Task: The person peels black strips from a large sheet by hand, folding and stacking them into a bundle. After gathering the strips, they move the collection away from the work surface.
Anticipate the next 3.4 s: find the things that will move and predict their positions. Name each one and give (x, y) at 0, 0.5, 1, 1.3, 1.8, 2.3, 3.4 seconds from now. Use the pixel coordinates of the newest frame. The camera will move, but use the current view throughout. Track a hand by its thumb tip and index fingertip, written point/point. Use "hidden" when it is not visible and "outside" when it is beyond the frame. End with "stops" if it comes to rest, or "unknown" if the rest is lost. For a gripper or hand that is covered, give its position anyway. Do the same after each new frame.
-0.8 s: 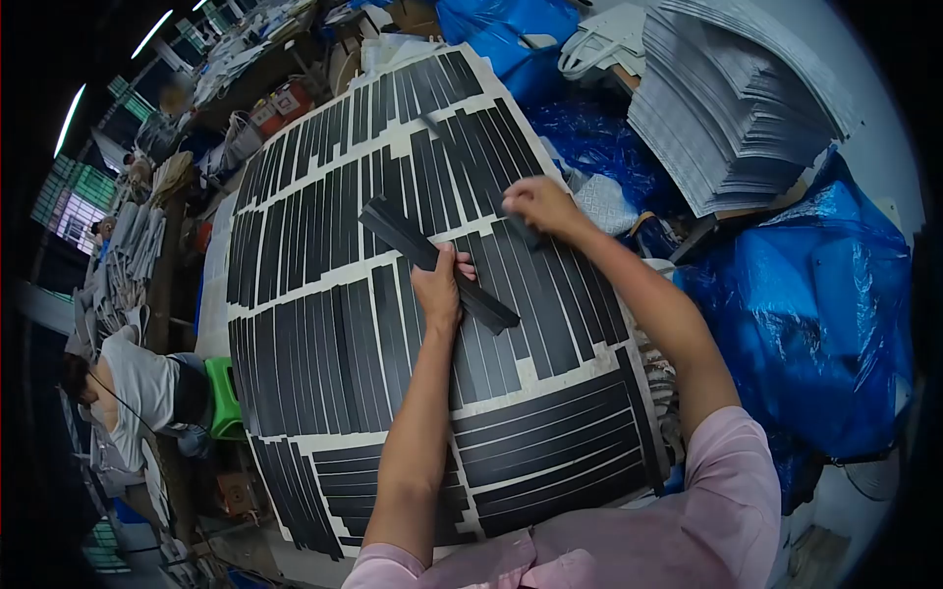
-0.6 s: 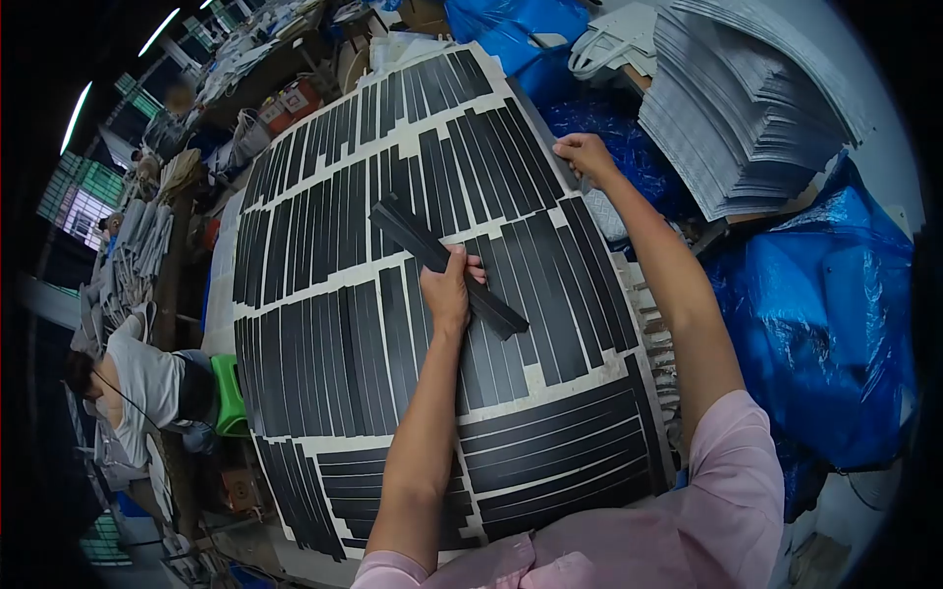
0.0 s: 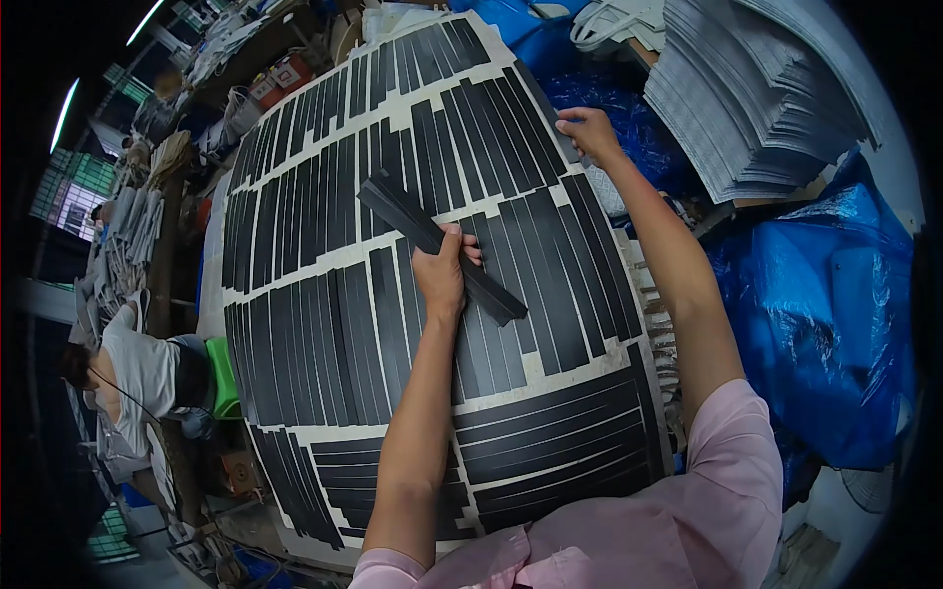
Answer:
bundle of black strips: (442, 247) (442, 247) (442, 247) (441, 247) (438, 246) (435, 243) (334, 484)
left hand: (454, 226)/(457, 229) (453, 226)/(456, 228) (454, 226)/(456, 228) (453, 226)/(456, 228) (454, 227)/(458, 230) (455, 224)/(458, 227) (294, 471)/(325, 454)
right hand: (557, 125)/(556, 118) (558, 133)/(558, 124) (556, 133)/(560, 124) (556, 135)/(557, 120) (524, 88)/(518, 77) (518, 77)/(515, 89) (578, 151)/(573, 162)

